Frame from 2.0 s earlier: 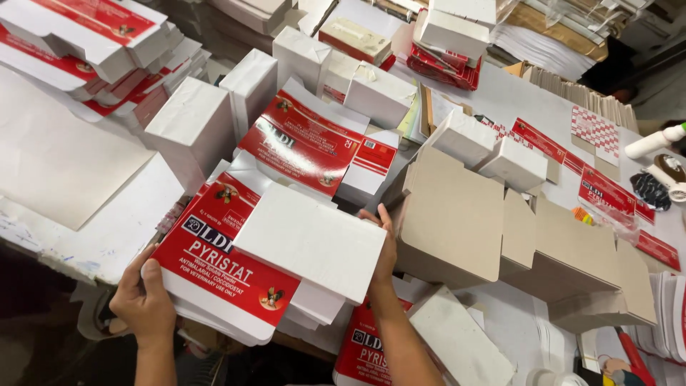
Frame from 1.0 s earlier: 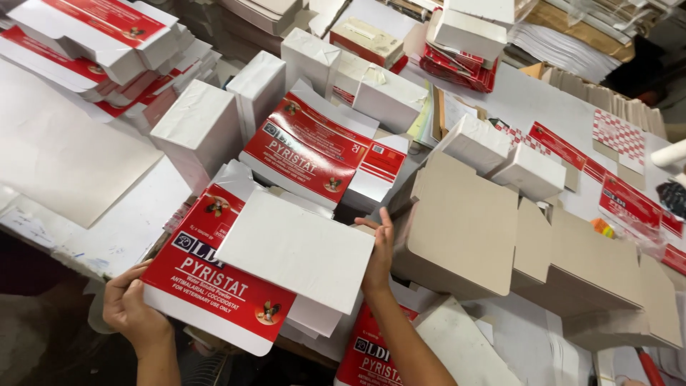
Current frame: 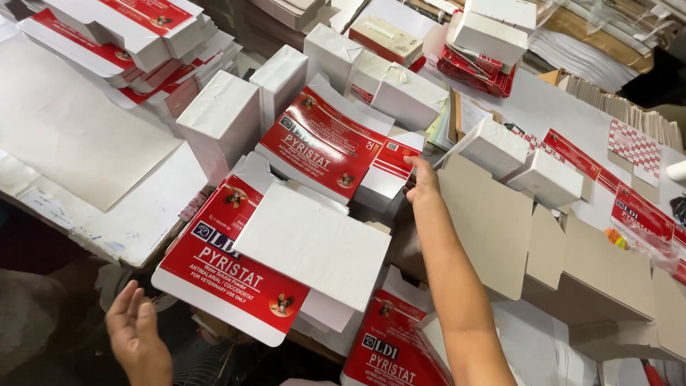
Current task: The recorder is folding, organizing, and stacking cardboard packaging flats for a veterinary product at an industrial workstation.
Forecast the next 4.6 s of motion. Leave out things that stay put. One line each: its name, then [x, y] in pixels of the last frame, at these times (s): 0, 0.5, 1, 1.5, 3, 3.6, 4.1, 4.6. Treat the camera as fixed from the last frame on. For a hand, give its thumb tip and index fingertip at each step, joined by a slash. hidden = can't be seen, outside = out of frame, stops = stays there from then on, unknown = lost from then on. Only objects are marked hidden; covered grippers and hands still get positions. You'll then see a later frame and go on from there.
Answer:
bundle of red and white Pyristat carton flats: [330, 145] [325, 143] [329, 129] [467, 132] [550, 192] [578, 340] outside outside
left hand: [146, 305]/[128, 289] [153, 304]/[124, 290] [167, 304]/[122, 296] [249, 315]/[163, 287] [492, 180]/[481, 144] [539, 293]/[551, 251] outside outside
right hand: [407, 156]/[408, 154] [401, 150]/[405, 150] [408, 126]/[429, 124] [573, 154]/[618, 132] [610, 236]/[668, 228] outside outside outside

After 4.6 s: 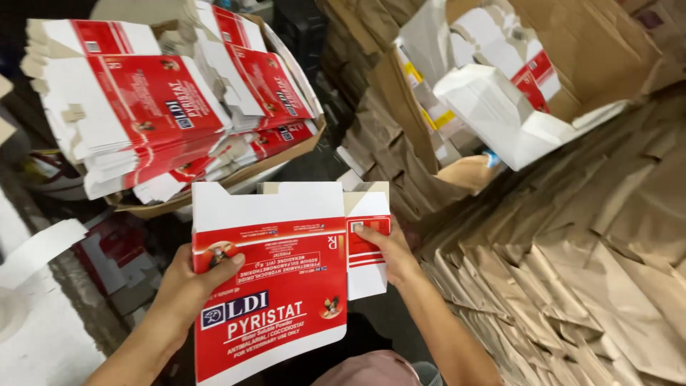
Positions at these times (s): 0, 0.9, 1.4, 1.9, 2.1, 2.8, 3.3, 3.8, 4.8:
bundle of red and white Pyristat carton flats: [281, 273] [579, 46] [555, 88] hidden hidden hidden hidden hidden hidden
left hand: [237, 257]/[229, 254] [519, 54]/[512, 69] [503, 118]/[451, 91] [295, 314]/[273, 266] outside unknown
right hand: [358, 227]/[366, 209] outside [585, 58]/[597, 39] [403, 42]/outside [247, 205]/[190, 139] outside unknown

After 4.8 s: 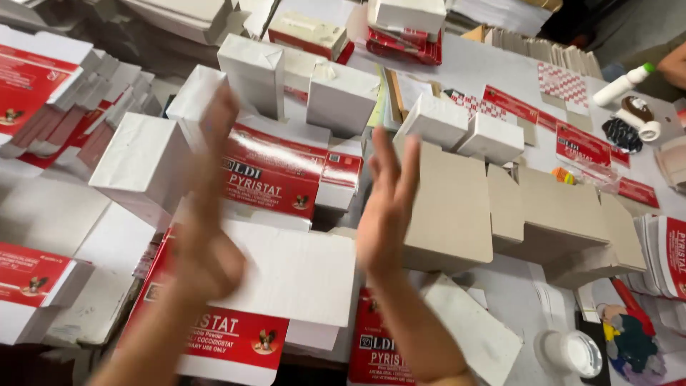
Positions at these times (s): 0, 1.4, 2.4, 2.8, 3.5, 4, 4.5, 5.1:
bundle of red and white Pyristat carton flats: [277, 172] [267, 175] [469, 212] [511, 208] [508, 214] [556, 249] outside hidden
left hand: [248, 251]/[217, 114] [203, 127]/[169, 110] [372, 141]/[390, 144] [440, 199]/[429, 128] [436, 222]/[432, 177] [486, 214]/[487, 201] outside unknown
right hand: [385, 190]/[404, 143] [330, 160]/[355, 164] [609, 235]/[621, 200] [571, 235]/[582, 209] [555, 245]/[573, 226] [640, 328]/[675, 309] outside unknown

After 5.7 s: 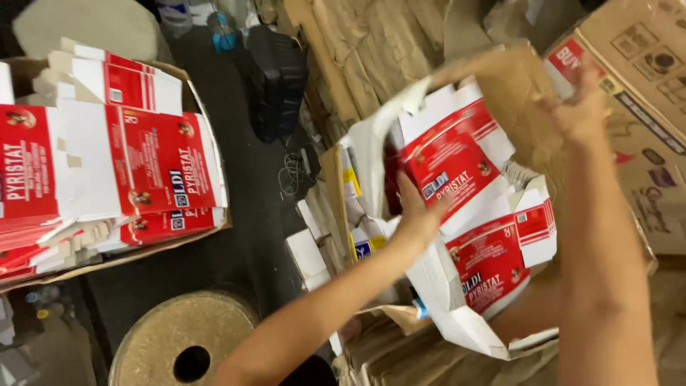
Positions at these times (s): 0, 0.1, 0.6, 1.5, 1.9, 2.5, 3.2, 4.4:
bundle of red and white Pyristat carton flats: [448, 159] [539, 129] stops
left hand: [453, 201]/[410, 176] [455, 254]/[411, 210] outside unknown
right hand: [540, 103]/[587, 56] [521, 109]/[560, 67] [371, 172]/[371, 132] outside unknown

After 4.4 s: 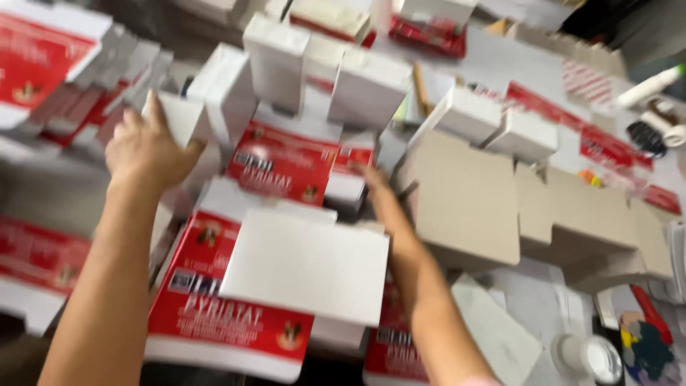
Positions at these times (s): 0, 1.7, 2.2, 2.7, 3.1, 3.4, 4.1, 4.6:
bundle of red and white Pyristat carton flats: [292, 163] [600, 222] outside outside outside hidden hidden outside
left hand: [204, 144]/[145, 85] [470, 199]/[465, 178] unknown
right hand: [351, 159]/[371, 155] [594, 235]/[609, 218] outside outside unknown

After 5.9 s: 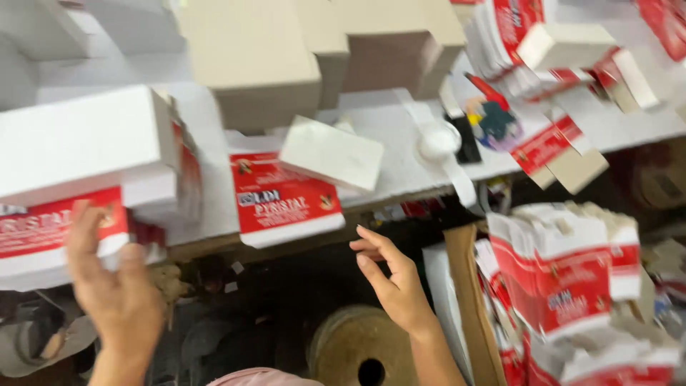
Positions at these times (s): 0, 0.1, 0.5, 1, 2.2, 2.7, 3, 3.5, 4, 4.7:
white rectangular wrapped block: [80, 145] [80, 145] [80, 145] [19, 176] [173, 32] [99, 38] stops
stack of red and white Pyristat carton flats: [48, 227] [48, 227] [48, 227] [48, 227] [48, 227] [47, 236] [40, 239] [39, 231] [54, 228] [114, 100]
left hand: [138, 251]/[105, 217] [21, 264]/outside outside outside outside outside outside outside outside outside
right hand: [361, 261]/[360, 231] [310, 242]/[307, 211] [66, 202]/[39, 167] [47, 214]/outside [212, 57]/outside [184, 130]/[211, 91] [131, 180]/[162, 163] [111, 183]/[138, 151] [102, 173]/[148, 143] [172, 76]/[181, 63]

